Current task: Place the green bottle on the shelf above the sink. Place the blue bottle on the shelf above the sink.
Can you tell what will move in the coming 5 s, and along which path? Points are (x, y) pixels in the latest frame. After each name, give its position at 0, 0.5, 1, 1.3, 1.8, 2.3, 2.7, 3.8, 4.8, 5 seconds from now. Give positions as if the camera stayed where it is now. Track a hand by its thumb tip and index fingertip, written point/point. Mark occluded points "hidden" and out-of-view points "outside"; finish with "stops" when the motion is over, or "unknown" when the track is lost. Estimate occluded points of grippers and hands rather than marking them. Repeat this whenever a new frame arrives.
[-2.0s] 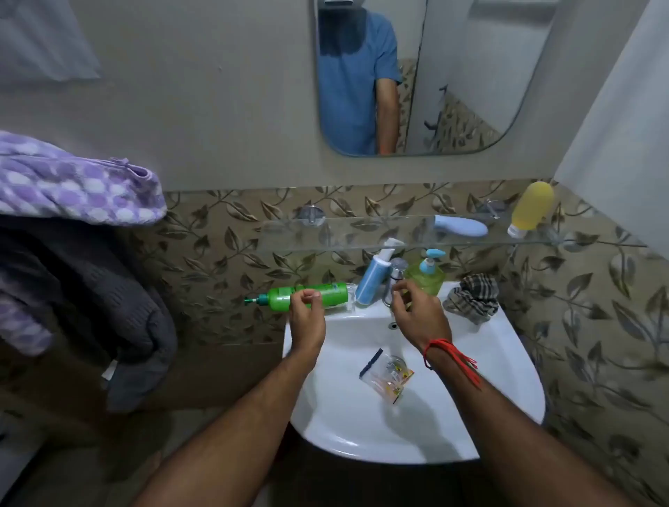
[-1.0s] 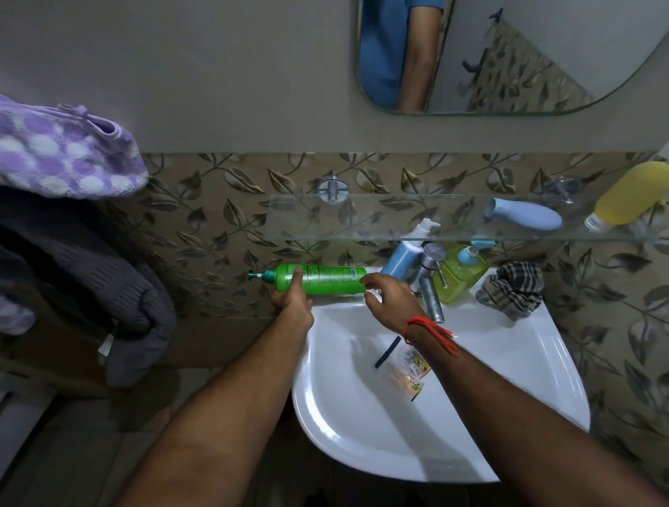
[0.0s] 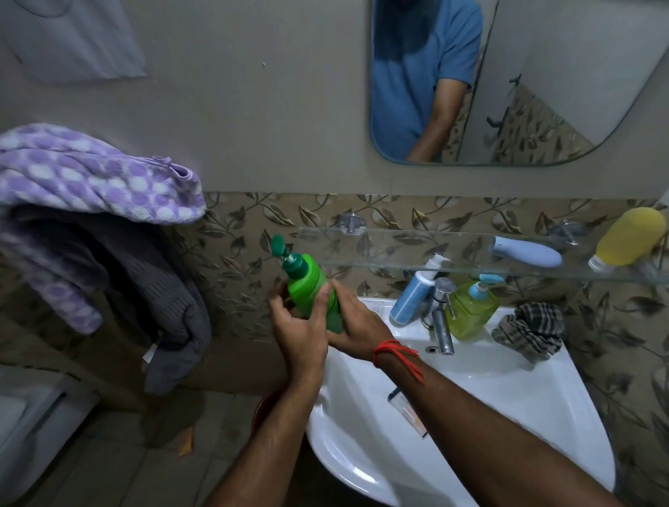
large green pump bottle: (311, 291) (353, 190) (370, 182) (372, 182) (372, 182) (369, 183) (344, 190) (335, 190) stops
blue bottle with white pump: (415, 295) (415, 295) (415, 295) (415, 295) (415, 295) (415, 295) (415, 295) (415, 295) (411, 277) (399, 304)
left hand: (326, 285)/(297, 280) (345, 178)/(339, 158) (370, 169)/(363, 153) (369, 173)/(364, 158) (373, 169)/(367, 157) (360, 202)/(352, 183) (333, 208)/(329, 186) (381, 318)/(380, 305) (367, 303)/(370, 297) (365, 307)/(369, 308)
right hand: (318, 328)/(327, 276) (349, 232)/(373, 193) (356, 220)/(383, 187) (358, 218)/(386, 188) (360, 219)/(387, 187) (375, 231)/(389, 206) (354, 236)/(366, 214) (406, 315)/(411, 312) (397, 284)/(419, 285) (392, 307)/(404, 311)

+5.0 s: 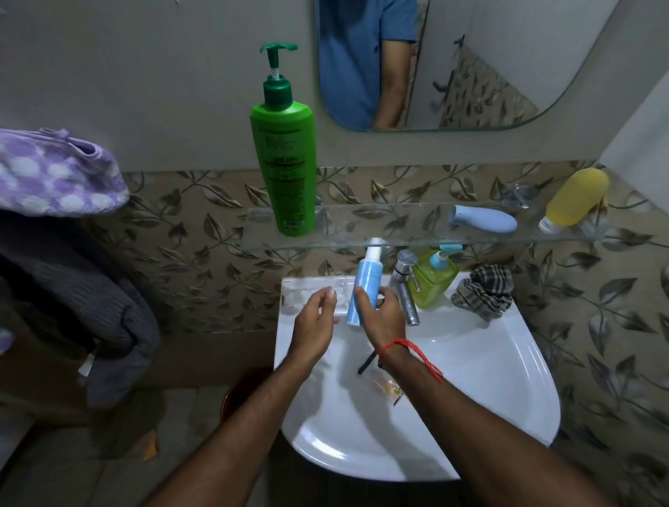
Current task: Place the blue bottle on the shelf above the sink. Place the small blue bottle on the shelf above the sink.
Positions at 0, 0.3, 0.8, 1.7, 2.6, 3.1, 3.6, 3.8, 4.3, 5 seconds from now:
blue bottle with white pump: (366, 284) (361, 350) (382, 220) (363, 177) (361, 184) stops
small pale blue squeeze bottle: (485, 218) (485, 218) (485, 218) (485, 218) (461, 215) (413, 183) (417, 188) (415, 189) (415, 189) (405, 188)
left hand: (330, 290)/(334, 289) (355, 328)/(346, 322) (381, 231)/(360, 195) (363, 196)/(338, 160) (422, 236)/(428, 216) (398, 245)/(408, 234) (397, 251)/(406, 238) (400, 250)/(408, 239) (395, 254)/(408, 244) (393, 260)/(403, 251)
right hand: (357, 287)/(369, 289) (351, 353)/(363, 339) (367, 244)/(382, 209) (362, 206)/(373, 171) (464, 226)/(466, 210) (405, 194)/(412, 183) (403, 209)/(415, 198) (401, 210)/(414, 199) (402, 210)/(413, 196) (402, 210)/(412, 194)

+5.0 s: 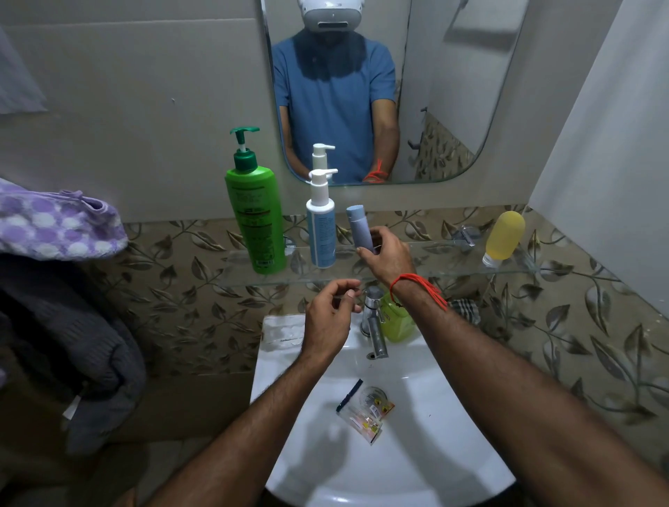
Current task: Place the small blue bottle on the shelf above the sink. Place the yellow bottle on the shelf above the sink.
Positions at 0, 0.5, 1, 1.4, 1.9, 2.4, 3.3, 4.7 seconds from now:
small pale blue squeeze bottle: (361, 230) (364, 227) (368, 231) (371, 232) (361, 250) (371, 252) stops
yellow squeeze bottle: (505, 236) (505, 236) (505, 236) (505, 236) (505, 236) (505, 236) (457, 233) (427, 234)
left hand: (348, 291)/(357, 283) (346, 291)/(356, 284) (352, 293)/(364, 286) (352, 292)/(364, 286) (356, 292)/(366, 286) (367, 270)/(377, 263) (387, 272)/(392, 267) (376, 279)/(384, 276)
right hand: (360, 249)/(369, 235) (367, 247)/(374, 237) (361, 251)/(373, 242) (367, 252)/(377, 243) (380, 260)/(372, 243) (427, 240)/(430, 211) (446, 236)/(461, 227) (427, 235)/(424, 226)

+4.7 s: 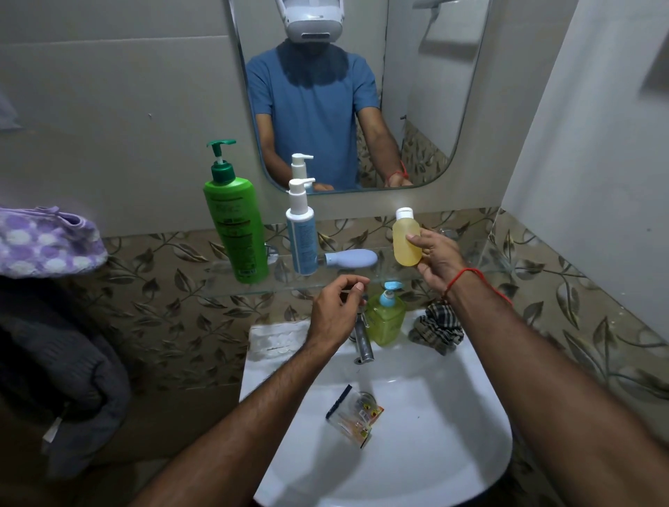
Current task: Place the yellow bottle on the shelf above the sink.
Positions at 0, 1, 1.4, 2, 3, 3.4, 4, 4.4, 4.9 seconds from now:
small pale blue squeeze bottle: (352, 258) (352, 258) (352, 258) (352, 258) (338, 254) (349, 233) (349, 240) stops
left hand: (357, 284)/(364, 280) (356, 287)/(363, 284) (358, 288)/(366, 284) (356, 288)/(363, 284) (337, 295)/(347, 292) (341, 296)/(351, 292) (337, 298)/(347, 295) (339, 292)/(347, 283) (351, 307)/(356, 302)
right hand: (405, 239)/(403, 231) (410, 260)/(399, 239) (401, 239)/(409, 214) (389, 237)/(403, 223) (349, 261)/(347, 244) (352, 240)/(352, 215) (345, 245)/(351, 221) (359, 238)/(358, 214) (404, 324)/(426, 309)

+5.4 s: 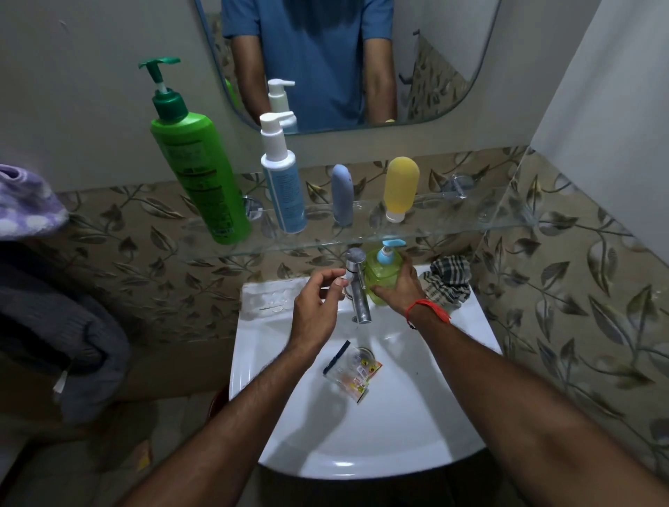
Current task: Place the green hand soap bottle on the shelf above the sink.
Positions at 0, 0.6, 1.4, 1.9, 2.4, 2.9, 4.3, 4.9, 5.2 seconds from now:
green hand soap bottle with blue pump: (383, 274) (421, 300) (483, 162) (464, 168) (459, 166) (469, 171) (452, 181) stops
left hand: (340, 279)/(346, 272) (380, 290)/(388, 284) (452, 205)/(451, 166) (441, 206)/(439, 176) (439, 214)/(436, 192) (445, 221)/(436, 185) (254, 243)/(247, 200) (313, 356)/(310, 339) (317, 365)/(323, 348)
right hand: (372, 288)/(401, 252) (408, 312)/(439, 278) (454, 168)/(515, 138) (437, 174)/(491, 150) (431, 181)/(492, 150) (440, 186)/(500, 157) (413, 221)/(449, 164) (386, 347)/(392, 328) (358, 378)/(366, 353)

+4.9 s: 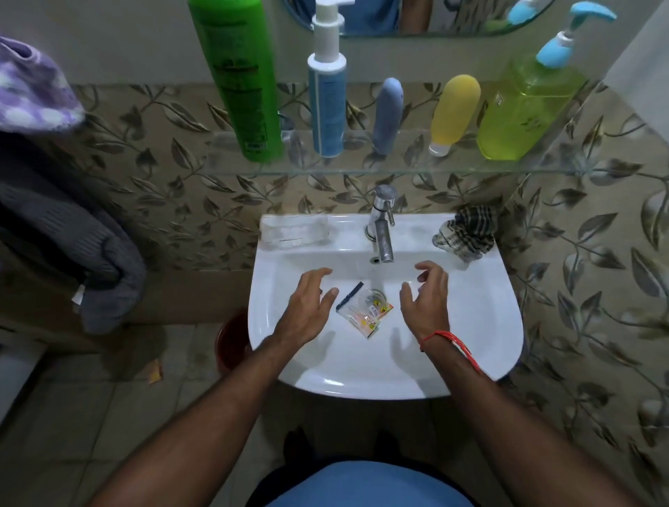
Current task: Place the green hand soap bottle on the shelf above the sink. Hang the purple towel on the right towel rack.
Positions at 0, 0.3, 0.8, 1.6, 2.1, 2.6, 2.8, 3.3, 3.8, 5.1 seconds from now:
purple towel with white dots: (35, 89) (35, 89) (35, 89) (35, 89) (35, 89) (35, 89) (35, 89) (35, 89) (35, 89) outside
left hand: (335, 288)/(332, 272) (335, 298)/(342, 284) (314, 292)/(320, 279) (298, 266)/(301, 248) (269, 251)/(276, 238) (268, 266)/(259, 268) (269, 275)/(266, 272) (279, 274)/(238, 227) (144, 264)/(120, 242) outside
right hand: (408, 286)/(416, 268) (373, 315)/(382, 294) (352, 321)/(376, 296) (336, 283)/(345, 267) (347, 243)/(333, 248) (327, 274)/(326, 273) (316, 277)/(316, 262) (297, 263)/(308, 234) (208, 256)/(204, 213) outside

